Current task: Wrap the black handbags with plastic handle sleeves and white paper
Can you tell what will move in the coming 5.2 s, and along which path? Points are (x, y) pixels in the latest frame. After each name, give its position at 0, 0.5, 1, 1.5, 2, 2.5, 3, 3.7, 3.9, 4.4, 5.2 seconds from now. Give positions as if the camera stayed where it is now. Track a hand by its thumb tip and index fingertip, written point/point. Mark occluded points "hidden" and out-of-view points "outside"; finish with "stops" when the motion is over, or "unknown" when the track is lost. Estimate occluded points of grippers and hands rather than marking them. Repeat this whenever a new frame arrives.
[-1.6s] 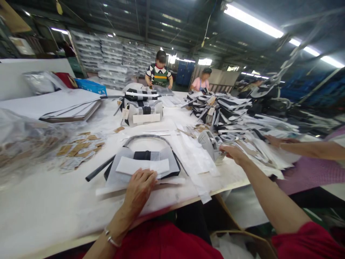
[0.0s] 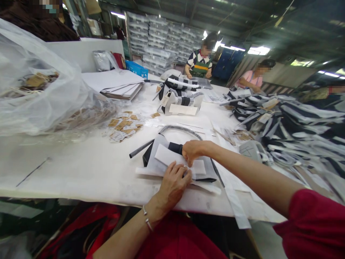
black handbag with white paper wrapping: (176, 160) (179, 160) (176, 160) (177, 162) (180, 160) (181, 159) (183, 159) (183, 160) (182, 162) (180, 164) (181, 165)
left hand: (190, 178)/(191, 173) (190, 179)/(192, 173) (191, 178)/(190, 174) (154, 180)/(159, 166) (150, 172)/(157, 158) (150, 144)/(150, 144) (153, 145)/(155, 136) (150, 148)/(153, 142) (153, 147)/(155, 141) (156, 171)/(161, 163) (153, 175)/(158, 165)
right hand: (189, 168)/(191, 163) (192, 147)/(191, 138) (186, 153)/(185, 147) (179, 164)/(178, 154) (162, 173)/(163, 155) (168, 160)/(169, 149) (168, 158)/(171, 146) (162, 165)/(161, 158) (163, 166)/(160, 158) (160, 182)/(158, 166) (162, 177)/(160, 165)

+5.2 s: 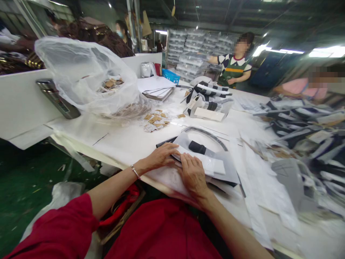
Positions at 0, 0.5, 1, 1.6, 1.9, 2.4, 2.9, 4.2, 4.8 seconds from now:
black handbag with white paper wrapping: (199, 160) (200, 159) (202, 160) (200, 154) (199, 152) (201, 139) (199, 134) (191, 128) (205, 149)
translucent white paper strip: hidden hidden hidden hidden hidden (263, 187) (249, 172) (200, 162) (182, 180)
left hand: (174, 162)/(179, 155) (171, 156)/(180, 153) (174, 156)/(182, 151) (182, 158)/(191, 149) (180, 154)/(190, 151) (175, 143)/(176, 134) (171, 146)/(173, 137) (169, 144)/(165, 137) (184, 153)/(190, 148)
right hand: (181, 166)/(181, 156) (183, 162)/(180, 155) (183, 166)/(185, 155) (191, 161)/(189, 152) (190, 160)/(188, 152) (259, 173)/(256, 171) (251, 183)/(248, 181) (204, 163)/(205, 156) (193, 187)/(187, 196)

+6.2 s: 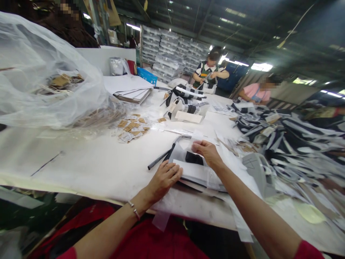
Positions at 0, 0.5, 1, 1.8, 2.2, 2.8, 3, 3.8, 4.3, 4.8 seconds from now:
black handbag with white paper wrapping: (193, 169) (197, 170) (198, 172) (199, 175) (199, 176) (197, 175) (198, 175) (199, 175) (197, 174) (199, 172)
translucent white paper strip: (174, 180) (178, 187) (178, 184) (182, 176) (181, 178) (180, 185) (181, 178) (181, 170) (182, 167) (183, 166)
left hand: (177, 176)/(183, 171) (175, 176)/(182, 165) (173, 174)/(183, 170) (174, 184)/(183, 175) (180, 184)/(183, 182) (180, 184)/(183, 185) (179, 190)/(183, 185) (184, 181)/(185, 180) (185, 189)/(190, 182) (184, 185)/(189, 180)
right hand: (192, 144)/(194, 144) (184, 181)/(177, 173) (179, 215)/(170, 208) (183, 198)/(181, 201) (185, 201)/(182, 203) (183, 209)/(180, 214) (185, 185)/(184, 189) (184, 171)/(186, 175) (204, 166)/(203, 167) (300, 192)/(298, 198)

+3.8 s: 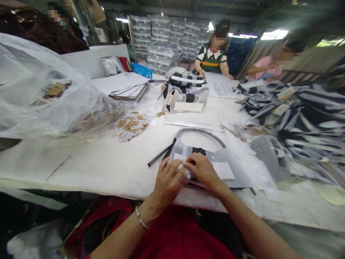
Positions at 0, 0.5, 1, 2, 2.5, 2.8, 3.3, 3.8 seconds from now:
left hand: (185, 173)/(186, 172) (187, 180)/(191, 173) (185, 176)/(191, 171) (179, 175)/(188, 170) (181, 177)/(189, 170) (182, 178)/(190, 169) (182, 176)/(189, 168) (179, 176)/(189, 170)
right hand: (185, 162)/(188, 166) (204, 156)/(203, 156) (320, 173)/(318, 180) (304, 194)/(311, 200) (201, 169)/(204, 169) (188, 169)/(190, 167) (184, 166)/(183, 161) (184, 156)/(182, 136)

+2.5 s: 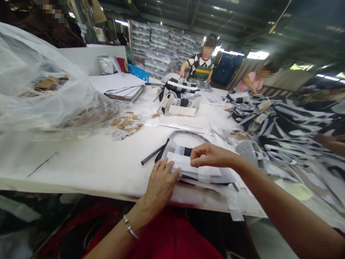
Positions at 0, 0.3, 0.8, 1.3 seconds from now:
right hand: (191, 165)/(194, 166) (179, 168)/(181, 166) (176, 165)/(175, 161) (176, 156)/(175, 137)

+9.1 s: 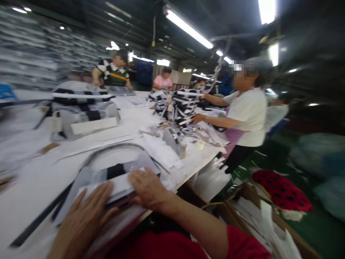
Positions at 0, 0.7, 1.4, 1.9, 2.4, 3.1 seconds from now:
black handbag with white paper wrapping: (111, 187) (116, 184) (115, 184) (116, 182) (119, 180) (111, 181)
translucent white paper strip: (93, 184) (97, 180) (95, 188) (95, 184) (99, 179) hidden
left hand: (111, 206)/(114, 190) (120, 182)/(121, 183) (123, 173)/(126, 175) (123, 186)/(127, 184) (123, 186)/(124, 189) (115, 182)/(121, 186)
right hand: (129, 202)/(129, 178) (140, 193)/(133, 179) (138, 195)/(132, 179) (136, 171)/(128, 169) (137, 174)/(129, 175) (128, 177)/(127, 176)

